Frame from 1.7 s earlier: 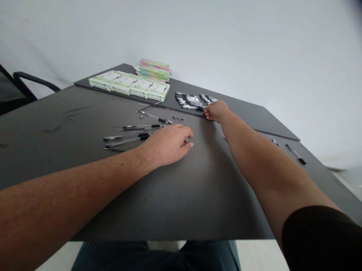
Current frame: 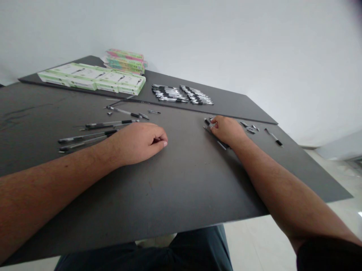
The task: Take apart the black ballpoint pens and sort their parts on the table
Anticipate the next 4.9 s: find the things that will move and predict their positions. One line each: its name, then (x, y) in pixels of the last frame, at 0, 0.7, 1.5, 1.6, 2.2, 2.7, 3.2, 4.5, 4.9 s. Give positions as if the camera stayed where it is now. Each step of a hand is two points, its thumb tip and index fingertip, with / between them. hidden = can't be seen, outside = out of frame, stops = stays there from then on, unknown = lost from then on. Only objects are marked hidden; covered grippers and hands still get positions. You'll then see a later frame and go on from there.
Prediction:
clear pen barrel with black grip: (210, 124) (222, 115) (210, 128) (210, 125) (197, 132) (189, 144) (194, 128) (195, 131) (191, 135)
thin ink refill: (215, 139) (215, 139) (215, 139) (210, 134) (194, 141) (179, 143) (163, 116) (167, 118) (175, 130)
left hand: (164, 142)/(163, 144) (164, 142)/(163, 145) (164, 142)/(163, 145) (164, 143)/(163, 144) (171, 140)/(179, 130) (175, 141)/(175, 143) (156, 105)/(151, 105) (158, 105)/(155, 109) (166, 126)/(168, 125)
right hand: (213, 128)/(211, 124) (225, 122)/(220, 119) (215, 135)/(209, 130) (216, 135)/(209, 129) (187, 137)/(193, 143) (179, 148)/(188, 152) (194, 131)/(194, 132) (192, 133)/(193, 134) (189, 138)/(189, 137)

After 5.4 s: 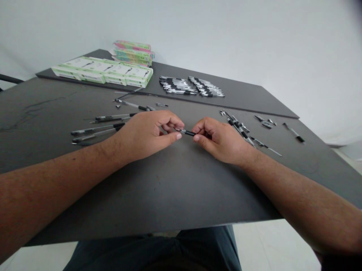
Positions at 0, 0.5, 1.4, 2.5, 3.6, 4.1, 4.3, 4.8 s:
clear pen barrel with black grip: (194, 135) (193, 135) (202, 128) (198, 129) (193, 134) (189, 134) stops
left hand: (179, 136)/(182, 130) (177, 135)/(176, 135) (108, 88)/(109, 88) (150, 103)/(147, 101) (182, 131)/(178, 128) (177, 133)/(175, 133) stops
right hand: (194, 139)/(195, 136) (194, 140)/(193, 139) (199, 131)/(199, 132) (197, 133)/(197, 133) (194, 138)/(192, 139) (191, 137)/(188, 138) (189, 141)/(190, 138) (188, 138)/(188, 139)

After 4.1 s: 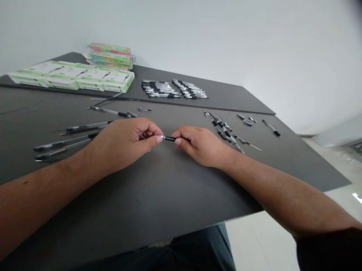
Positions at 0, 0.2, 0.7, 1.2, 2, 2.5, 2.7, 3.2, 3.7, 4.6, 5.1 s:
left hand: (160, 139)/(159, 139) (160, 138)/(158, 139) (159, 137)/(157, 138) (158, 140)/(160, 140) (161, 144)/(166, 138) (161, 144)/(163, 143) (161, 144)/(166, 137) (160, 144)/(163, 145) (161, 144)/(164, 139) (159, 142)/(162, 142) (157, 142)/(158, 141)
right hand: (175, 142)/(172, 143) (173, 146)/(174, 143) (173, 144)/(172, 144) (174, 144)/(177, 149) stops

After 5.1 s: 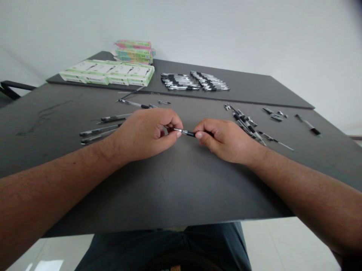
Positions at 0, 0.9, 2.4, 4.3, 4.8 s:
clear pen barrel with black grip: (193, 135) (202, 129) (182, 134) (166, 129) (167, 128)
left hand: (176, 132)/(177, 132) (162, 131)/(160, 136) (178, 133)/(184, 133) (166, 122)/(163, 124) (169, 123)/(166, 124)
right hand: (195, 136)/(195, 139) (203, 129)/(204, 134) (183, 143)/(192, 136) (254, 120)/(251, 123) (253, 121)/(254, 125)

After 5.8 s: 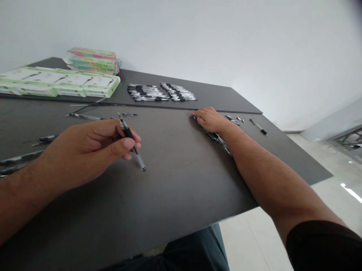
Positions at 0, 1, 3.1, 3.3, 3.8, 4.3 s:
clear pen barrel with black grip: (133, 146) (133, 146) hidden (133, 146) (144, 148) (146, 155)
small silver pen tip cone: hidden hidden hidden hidden (180, 130) (169, 141)
right hand: (198, 119)/(190, 115) (208, 114)/(199, 111) (221, 123)/(222, 127) (221, 114)/(219, 115) (179, 136)/(181, 130) (168, 145)/(169, 145)

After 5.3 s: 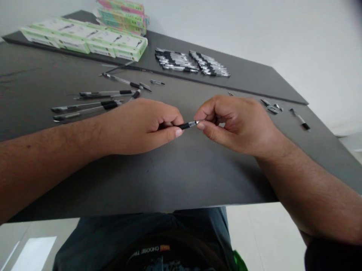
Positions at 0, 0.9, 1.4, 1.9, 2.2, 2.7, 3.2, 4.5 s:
clear pen barrel with black grip: (180, 128) (179, 127) (180, 129) (179, 129) (179, 127) (179, 129) (179, 128) (174, 116)
left hand: (178, 133)/(174, 135) (176, 130)/(174, 134) (177, 131)/(174, 134) (175, 129)/(175, 132) (177, 129)/(175, 133) (176, 130)/(176, 132) (175, 130)/(175, 133) (195, 119)/(181, 122)
right hand: (199, 125)/(195, 127) (189, 127)/(191, 126) (192, 131)/(195, 133) (195, 129)/(196, 131) (190, 131)/(194, 132) (191, 130)/(195, 133) (189, 133)/(193, 133) (207, 120)/(204, 121)

